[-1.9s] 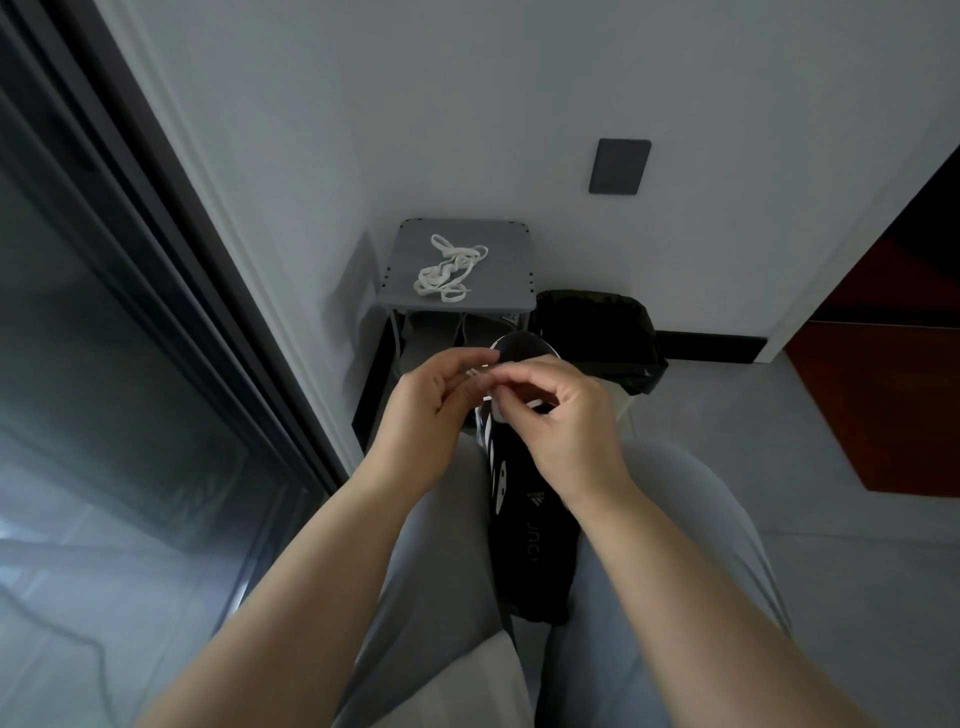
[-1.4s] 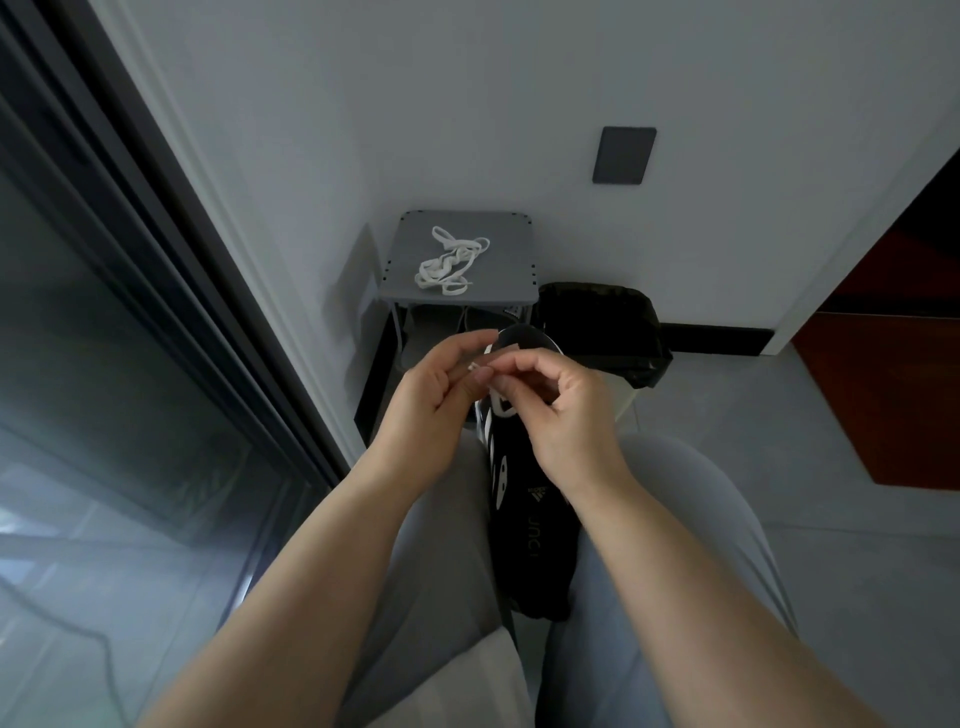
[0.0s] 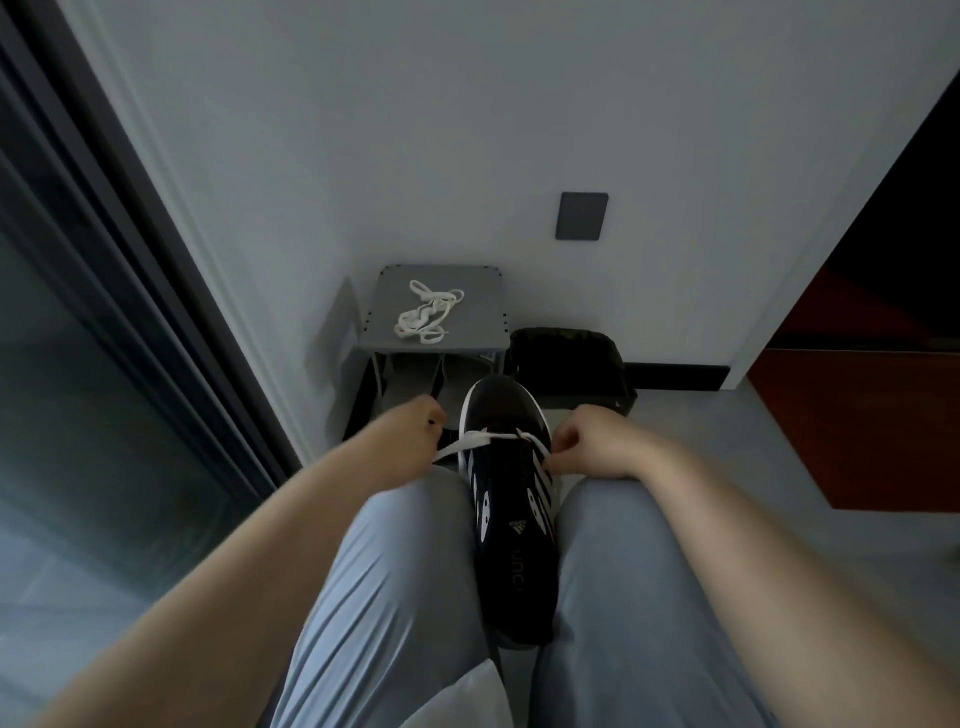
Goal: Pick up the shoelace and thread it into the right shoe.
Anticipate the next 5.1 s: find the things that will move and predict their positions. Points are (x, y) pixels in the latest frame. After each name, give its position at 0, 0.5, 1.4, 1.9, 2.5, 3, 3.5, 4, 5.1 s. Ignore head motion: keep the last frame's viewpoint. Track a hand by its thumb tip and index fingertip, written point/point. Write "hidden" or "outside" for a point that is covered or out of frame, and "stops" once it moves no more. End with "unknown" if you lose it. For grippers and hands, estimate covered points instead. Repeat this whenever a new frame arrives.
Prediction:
white shoelace: (498, 437) (533, 429) (503, 290) (491, 441) (481, 414) (479, 439) (516, 405) (468, 434) (494, 433)
black sneaker with white stripes: (511, 510) (511, 510) (511, 510) (511, 510) (511, 510) (511, 510) (511, 510) (511, 510) (532, 510)
left hand: (434, 423)/(441, 424) (468, 404)/(450, 447) (507, 429)/(494, 455) (522, 486)/(507, 501) (425, 357)/(464, 406) (357, 347)/(361, 390) (509, 430)/(497, 430) (417, 421)/(376, 448) (514, 423)/(496, 431)
right hand: (542, 465)/(567, 473) (667, 370)/(653, 372) (522, 255)/(508, 212) (503, 416)/(505, 400) (520, 403)/(527, 428) (529, 371)/(527, 393) (506, 422)/(512, 414) (516, 418)/(506, 402) (488, 436)/(485, 433)

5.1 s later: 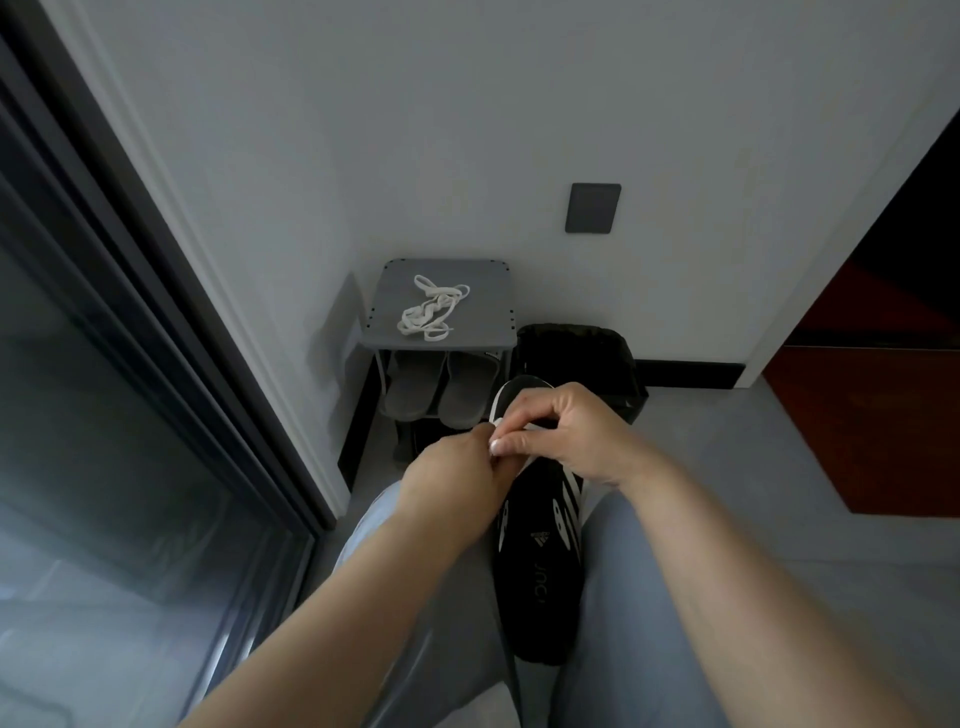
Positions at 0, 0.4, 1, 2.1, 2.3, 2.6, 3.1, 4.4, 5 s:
white shoelace: (498, 440) (494, 446) (503, 493) (509, 487) (492, 478) (491, 491) (515, 488) (511, 518) (502, 536)
black sneaker with white stripes: (537, 524) (542, 525) (541, 503) (543, 533) (540, 529) (535, 539) stops
left hand: (519, 429)/(500, 436) (517, 460)/(496, 501) (532, 483)/(497, 459) (499, 474)/(486, 502) (485, 466)/(467, 487) (510, 502)/(503, 452) (517, 503)/(529, 501) (517, 491)/(480, 486) (486, 484)/(477, 493)
right hand: (491, 444)/(488, 440) (511, 456)/(489, 450) (493, 610)/(502, 609) (533, 468)/(508, 440) (515, 451)/(503, 453) (522, 507)/(506, 510) (531, 467)/(525, 464) (537, 470)/(537, 487) (503, 468)/(518, 496)

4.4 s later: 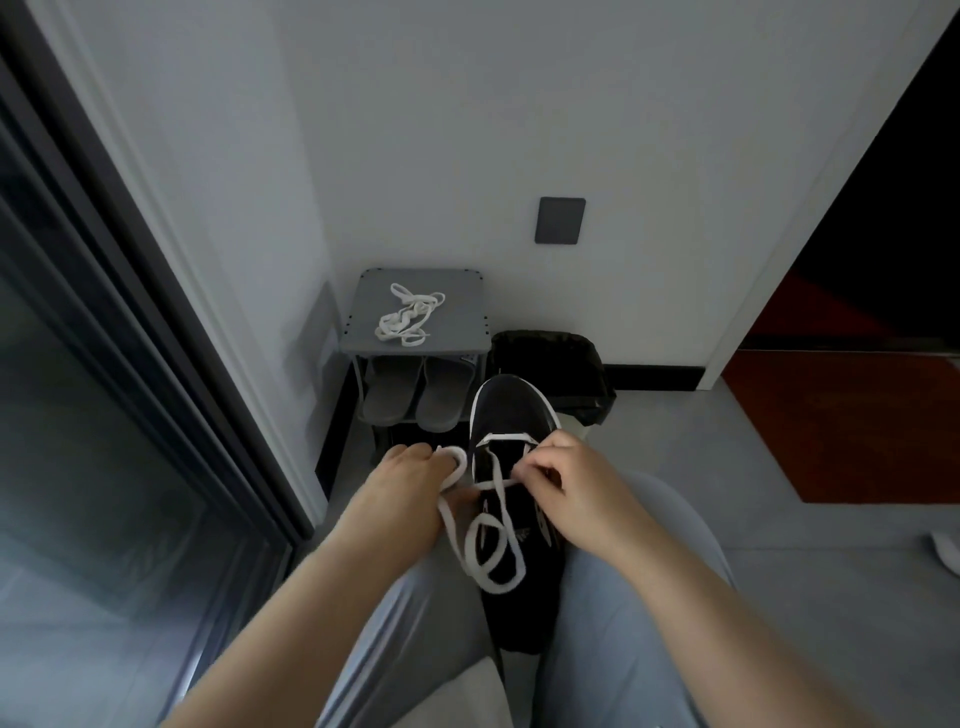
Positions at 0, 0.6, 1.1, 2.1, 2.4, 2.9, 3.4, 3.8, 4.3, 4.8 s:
white shoelace: (489, 504) (481, 520) (488, 437) (531, 421) (500, 431) (514, 441) (543, 421) (537, 444) (525, 441) (531, 438)
black sneaker with white stripes: (519, 515) (519, 515) (519, 515) (519, 515) (519, 515) (519, 515) (519, 515) (519, 517) (521, 538) (517, 509)
left hand: (494, 478)/(459, 476) (465, 472)/(457, 479) (257, 444)/(267, 445) (462, 448)/(457, 473) (415, 371)/(421, 400) (501, 346)/(487, 334) (557, 491)/(551, 456) (516, 446)/(511, 474) (588, 501)/(570, 509) (516, 437)/(517, 458)
right hand: (512, 459)/(513, 476) (480, 458)/(495, 483) (627, 300)/(634, 335) (679, 310)/(655, 303) (587, 395)/(588, 360) (599, 364)/(606, 402) (635, 347)/(641, 381) (555, 432)/(551, 440) (604, 365)/(594, 384) (546, 451)/(546, 447)

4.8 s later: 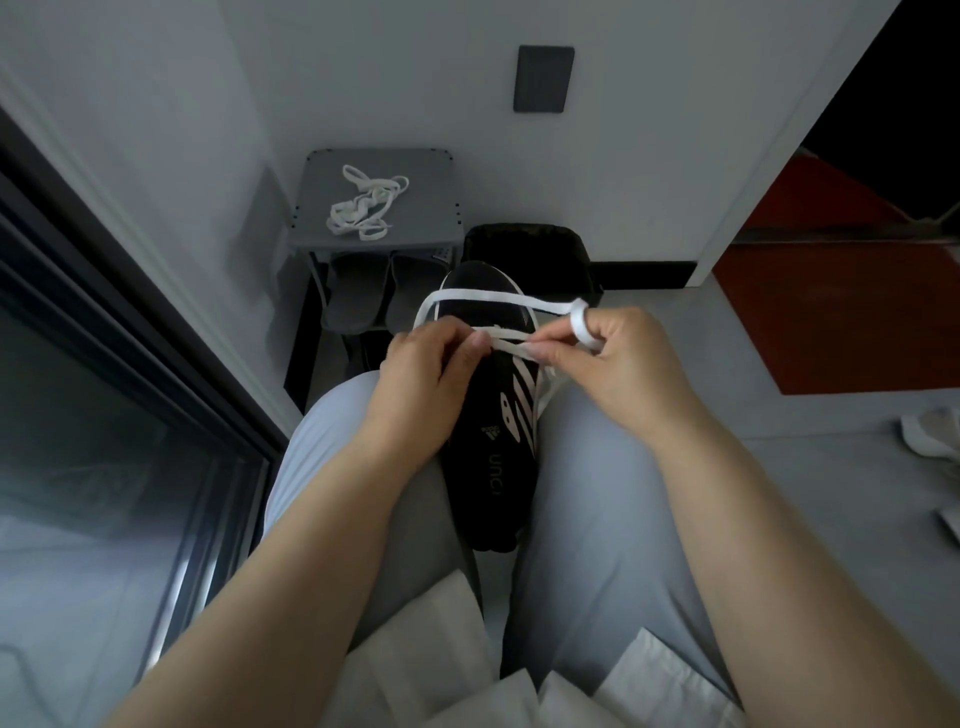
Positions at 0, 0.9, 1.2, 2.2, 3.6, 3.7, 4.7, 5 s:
left hand: (489, 331)/(490, 355) (500, 359)/(495, 333) (500, 355)/(501, 334) (491, 350)/(499, 330) (484, 349)/(492, 331) (483, 345)/(492, 330) (482, 342)/(489, 327) (479, 341)/(482, 334)
right hand: (523, 346)/(524, 341) (514, 338)/(516, 338) (511, 337)/(514, 342) (495, 334)/(519, 345) (501, 333)/(518, 353) (499, 331)/(519, 349) (493, 331)/(540, 350) (516, 271)/(517, 314)

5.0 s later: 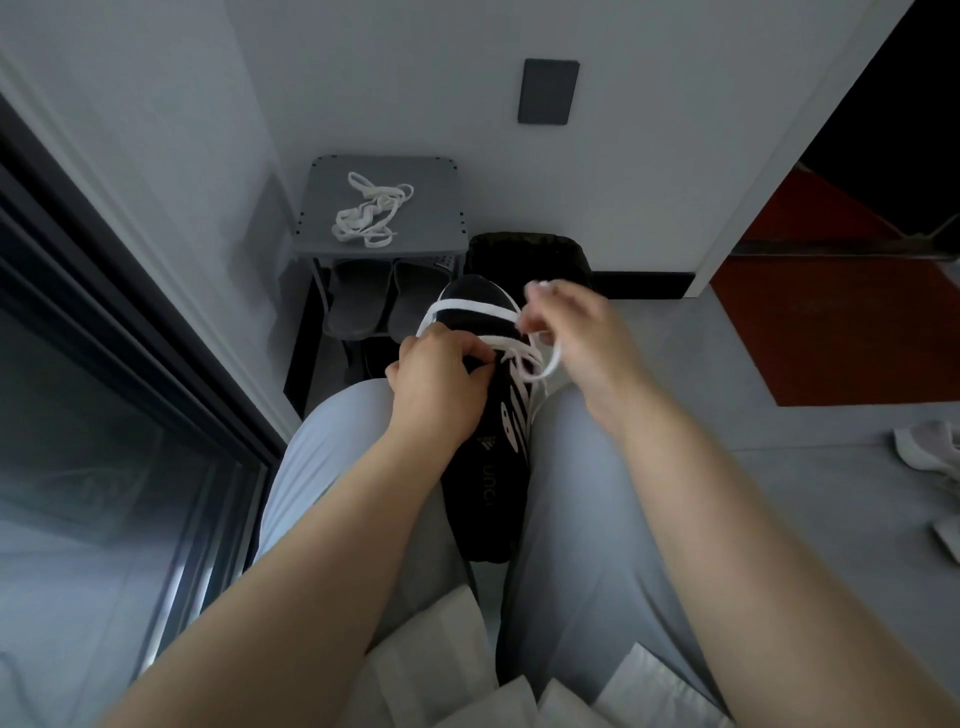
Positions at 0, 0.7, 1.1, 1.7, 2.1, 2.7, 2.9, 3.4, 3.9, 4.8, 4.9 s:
white shoelace: (509, 342) (481, 354) (490, 354) (487, 351) (476, 353) (492, 348) (479, 350) (463, 355) (484, 351) (463, 370) (461, 369)
left hand: (487, 352)/(489, 345) (235, 330)/(235, 313) (386, 355)/(386, 313) (303, 305)/(317, 303) (337, 334)/(341, 313) (473, 348)/(467, 343) (385, 354)/(386, 366) (356, 336)/(346, 322) (468, 355)/(464, 349) (418, 345)/(417, 339) (444, 359)/(434, 346)
right hand: (526, 284)/(527, 327) (574, 291)/(613, 320) (648, 263)/(650, 333) (606, 287)/(616, 331) (518, 350)/(525, 306) (503, 325)/(510, 331) (538, 326)/(523, 313) (476, 367)/(498, 343) (500, 333)/(501, 337) (458, 380)/(448, 374) (457, 389)/(443, 386)

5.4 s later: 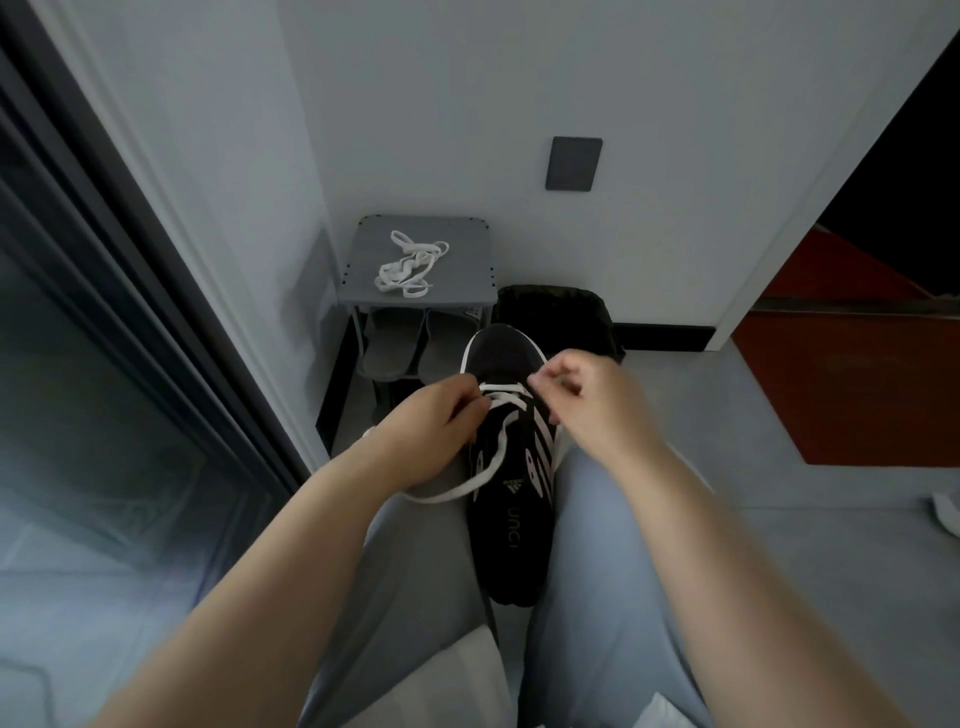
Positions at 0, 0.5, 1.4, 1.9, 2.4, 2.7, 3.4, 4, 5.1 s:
white shoelace: (504, 413) (497, 406) (497, 408) (489, 408) (461, 428) (476, 360) (506, 401) (482, 402) (466, 403)
left hand: (486, 399)/(473, 420) (499, 413)/(477, 366) (475, 422)/(467, 437) (479, 387)/(469, 400) (475, 358)/(467, 383) (379, 217)/(389, 215) (495, 393)/(492, 399) (457, 401)/(469, 400) (458, 405)/(458, 410)
right hand: (527, 375)/(534, 387) (516, 395)/(520, 396) (517, 395)/(521, 393) (481, 423)/(499, 434) (468, 417)/(453, 409) (501, 355)/(494, 383) (522, 398)/(503, 392) (488, 396)/(511, 438) (473, 418)/(464, 397)

